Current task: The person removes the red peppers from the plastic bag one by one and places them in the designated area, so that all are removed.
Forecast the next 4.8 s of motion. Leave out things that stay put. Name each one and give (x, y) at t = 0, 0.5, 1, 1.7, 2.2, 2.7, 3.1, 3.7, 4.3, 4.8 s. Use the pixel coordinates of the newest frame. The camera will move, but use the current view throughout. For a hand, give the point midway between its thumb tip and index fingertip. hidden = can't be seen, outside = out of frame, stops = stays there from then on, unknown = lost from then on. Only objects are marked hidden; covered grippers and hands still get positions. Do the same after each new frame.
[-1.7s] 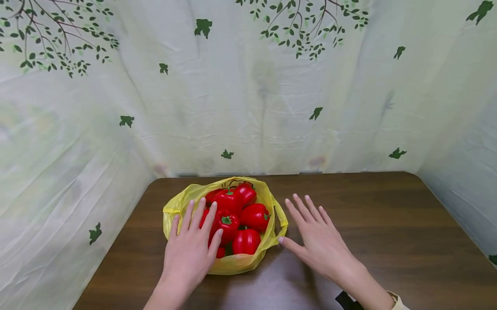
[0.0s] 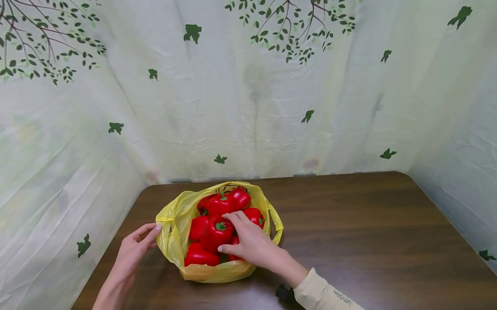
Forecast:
red bell pepper: (218, 233) (218, 233) (218, 233) (219, 233) (220, 234) (223, 232) (227, 232) (238, 229) (265, 227) (286, 222)
right hand: (213, 232) (215, 232) (214, 232) (216, 234) (217, 235) (220, 234) (224, 233) (237, 231) (262, 231) (283, 227)

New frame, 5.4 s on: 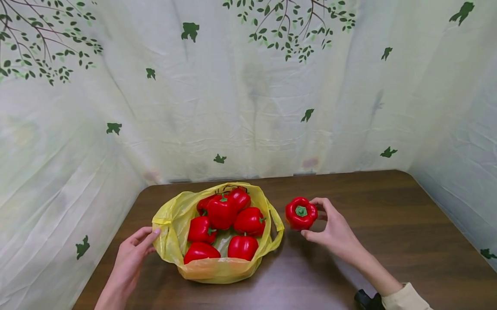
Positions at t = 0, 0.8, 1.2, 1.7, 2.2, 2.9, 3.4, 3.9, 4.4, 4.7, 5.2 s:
red bell pepper: (301, 214) (300, 206) (299, 202) stops
red bell pepper: (249, 221) (249, 221) (249, 221) (249, 221) (249, 221) (249, 221) (245, 218) (247, 216) (256, 213) (272, 210) (298, 204)
right hand: (298, 218) (297, 209) (296, 203) (296, 198) (271, 202) (245, 216) (243, 220) (243, 218) (251, 216) (264, 213) (289, 209)

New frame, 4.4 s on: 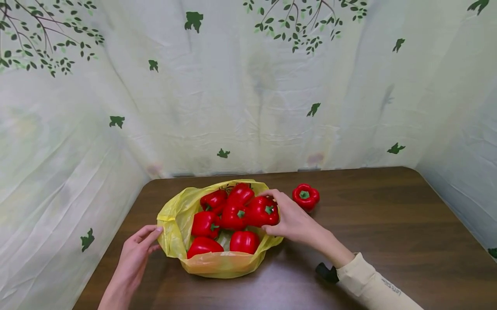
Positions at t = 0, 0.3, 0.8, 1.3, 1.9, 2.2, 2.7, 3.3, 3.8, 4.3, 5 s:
red bell pepper: (262, 211) (278, 208) (305, 203) (327, 203) (334, 201) stops
right hand: (255, 213) (268, 210) (294, 205) (317, 204) (325, 200) (323, 198) (324, 195) (325, 191) (301, 202) (276, 221) (250, 219)

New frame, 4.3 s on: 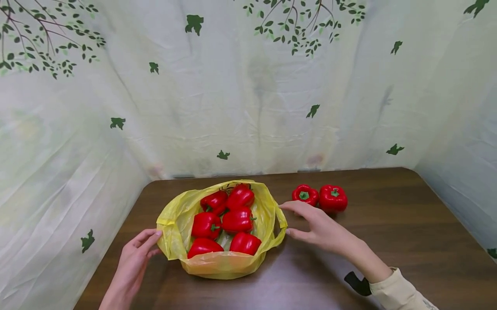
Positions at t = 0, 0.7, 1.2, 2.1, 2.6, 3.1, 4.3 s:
red bell pepper: (238, 220) (238, 220) (238, 220) (237, 220) (240, 218) (245, 215) (286, 218)
right hand: (276, 221) (250, 220) (239, 216) (235, 218) (238, 218) (244, 216) (276, 220)

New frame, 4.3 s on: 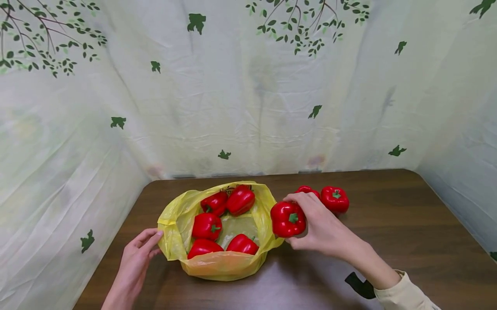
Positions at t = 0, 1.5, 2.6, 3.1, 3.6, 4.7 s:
red bell pepper: (288, 220) (365, 202) stops
right hand: (278, 221) (356, 200) (359, 198) (359, 198) (358, 192) (281, 215)

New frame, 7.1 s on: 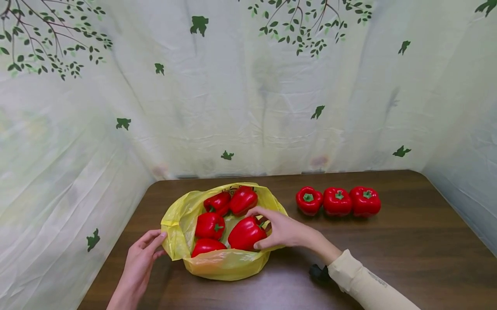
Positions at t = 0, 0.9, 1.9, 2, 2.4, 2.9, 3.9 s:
red bell pepper: (247, 234) (280, 225) (336, 211) (340, 210) (364, 208) (394, 202) (403, 199)
right hand: (243, 231) (273, 225) (326, 210) (331, 210) (353, 207) (383, 201) (392, 198)

